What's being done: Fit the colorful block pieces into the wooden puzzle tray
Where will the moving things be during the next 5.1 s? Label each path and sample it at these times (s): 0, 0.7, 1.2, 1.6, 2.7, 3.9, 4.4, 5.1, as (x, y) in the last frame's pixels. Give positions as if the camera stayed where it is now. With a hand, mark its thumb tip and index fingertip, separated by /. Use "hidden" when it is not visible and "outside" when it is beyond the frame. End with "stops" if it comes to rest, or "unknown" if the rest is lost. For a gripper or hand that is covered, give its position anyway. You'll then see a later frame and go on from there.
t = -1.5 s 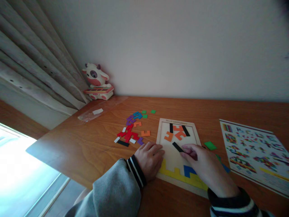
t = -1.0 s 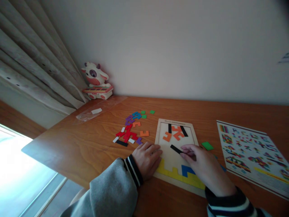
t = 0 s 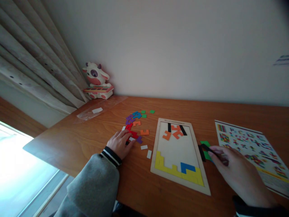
blue L-shaped piece: (186, 168) (186, 168) (187, 167) (197, 153) (211, 155) stops
red Z-shaped piece: hidden hidden hidden hidden (127, 136) (163, 155) (170, 159) (170, 163)
left hand: (134, 139)/(132, 134) (128, 136)/(129, 132) (127, 137)/(130, 135) (126, 137)/(129, 135) (128, 137)/(130, 133) (165, 160)/(164, 145) (167, 169)/(169, 160) (161, 168)/(163, 163)
right hand: (211, 154)/(211, 150) (189, 161)/(189, 157) (182, 172)/(183, 164) (196, 153)/(196, 153) (181, 159)/(181, 157) (167, 159)/(164, 155) (175, 156)/(173, 157) (175, 158)/(173, 158)

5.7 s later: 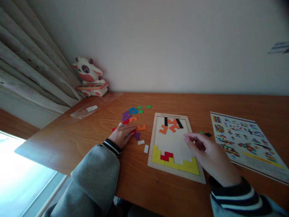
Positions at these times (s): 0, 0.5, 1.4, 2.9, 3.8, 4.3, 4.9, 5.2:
red Z-shaped piece: (134, 131) (131, 133) (176, 152) (181, 160) stops
red Z-shaped piece: (129, 128) (129, 128) (129, 128) hidden (125, 129) (128, 132) (133, 134) (151, 137)
left hand: (133, 132)/(137, 128) (133, 134)/(135, 131) (169, 154)/(172, 150) (133, 136)/(137, 131) (127, 133)/(126, 128) (130, 133)/(133, 130) (135, 135)/(136, 131) (150, 138)/(151, 133)
right hand: (187, 140)/(185, 138) (192, 138)/(190, 136) (180, 151)/(177, 151) (186, 152)/(186, 154) (187, 142)/(187, 145) (185, 140)/(184, 142) (185, 140)/(184, 142) (181, 142)/(178, 142)

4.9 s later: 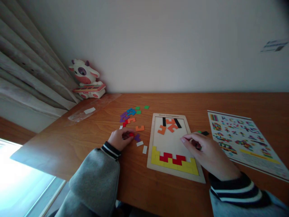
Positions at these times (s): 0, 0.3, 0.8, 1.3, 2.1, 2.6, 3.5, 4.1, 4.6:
red Z-shaped piece: (131, 135) (149, 138) (170, 147) (160, 142) (156, 145) stops
red Z-shaped piece: (117, 133) (117, 133) (117, 133) (117, 133) (117, 133) (117, 134) (122, 136) stops
left hand: (133, 136)/(134, 132) (148, 139)/(149, 134) (159, 148)/(161, 144) (150, 146)/(155, 143) (151, 149)/(156, 146) (123, 136)/(119, 133) (125, 133)/(124, 128) (126, 134)/(124, 128) (127, 137)/(122, 133)
right hand: (183, 140)/(182, 142) (179, 142)/(176, 142) (172, 150)/(169, 146) (164, 142)/(160, 138) (163, 143)/(159, 139) (186, 140)/(183, 137) (192, 137)/(188, 134) stops

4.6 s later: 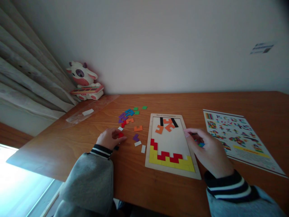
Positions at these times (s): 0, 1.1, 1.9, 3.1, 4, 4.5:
red Z-shaped piece: (120, 135) (184, 147) (186, 152) (186, 153) stops
red Z-shaped piece: (123, 124) (123, 124) (123, 124) (123, 124) (127, 128) (139, 130)
left hand: (126, 137)/(121, 133) (164, 158)/(165, 154) (165, 162)/(162, 153) (154, 151)/(154, 147) (128, 128)/(129, 125) (139, 133)/(137, 130)
right hand: (188, 135)/(185, 133) (186, 143)/(184, 141) (185, 149)/(183, 146) (188, 145)/(186, 146) (184, 141)/(182, 141) (179, 142)/(177, 142)

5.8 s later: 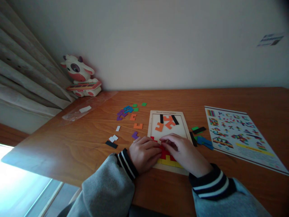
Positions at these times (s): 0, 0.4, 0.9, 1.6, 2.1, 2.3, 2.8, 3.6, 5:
red Z-shaped piece: (162, 146) (160, 152) stops
orange U-shaped piece: (159, 127) (159, 127) (159, 127) (159, 127) (158, 127) (157, 129) (150, 127) (136, 124) (136, 124)
black bar piece: (162, 119) (162, 119) (162, 119) (162, 119) (162, 119) (160, 119) (159, 119) (161, 121) (143, 121)
black bar piece: (175, 120) (175, 120) (175, 120) (175, 120) (175, 120) (175, 121) (176, 128) stops
left hand: (160, 154)/(163, 152) (149, 143)/(154, 140) (144, 138)/(148, 135) (147, 130)/(151, 128) (163, 132)/(160, 123) (162, 130)/(164, 124) (154, 122)/(158, 120) (161, 126)/(165, 117) (146, 119)/(148, 118)
right hand: (164, 144)/(159, 142) (177, 138)/(174, 136) (190, 140)/(186, 135) (193, 136)/(190, 132) (180, 128)/(178, 123) (169, 131)/(167, 122) (170, 130)/(166, 125) (167, 133)/(166, 125) (174, 132)/(174, 121)

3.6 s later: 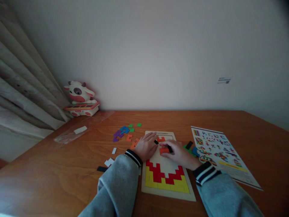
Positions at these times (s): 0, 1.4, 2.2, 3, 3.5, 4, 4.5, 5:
orange U-shaped piece: (164, 151) hidden hidden (185, 145) stops
orange U-shaped piece: (161, 140) (161, 140) (159, 141) (161, 150) (175, 139) (176, 141) stops
black bar piece: (156, 142) (140, 142) hidden hidden hidden hidden (135, 142) (135, 142)
black bar piece: (170, 149) (170, 147) (180, 139) stops
left hand: (156, 147)/(159, 138) (142, 140)/(144, 139) (148, 146)/(150, 143) (145, 145)/(148, 142) (142, 142)/(145, 139) (138, 143)/(144, 138) (137, 137)/(139, 135) (113, 169)/(103, 153)
right hand: (162, 154)/(160, 146) (168, 153)/(167, 142) (165, 150)/(161, 143) (165, 150)/(162, 149) (179, 139)/(177, 137) (173, 142)/(172, 138) (171, 145)/(168, 140) (171, 145)/(168, 139)

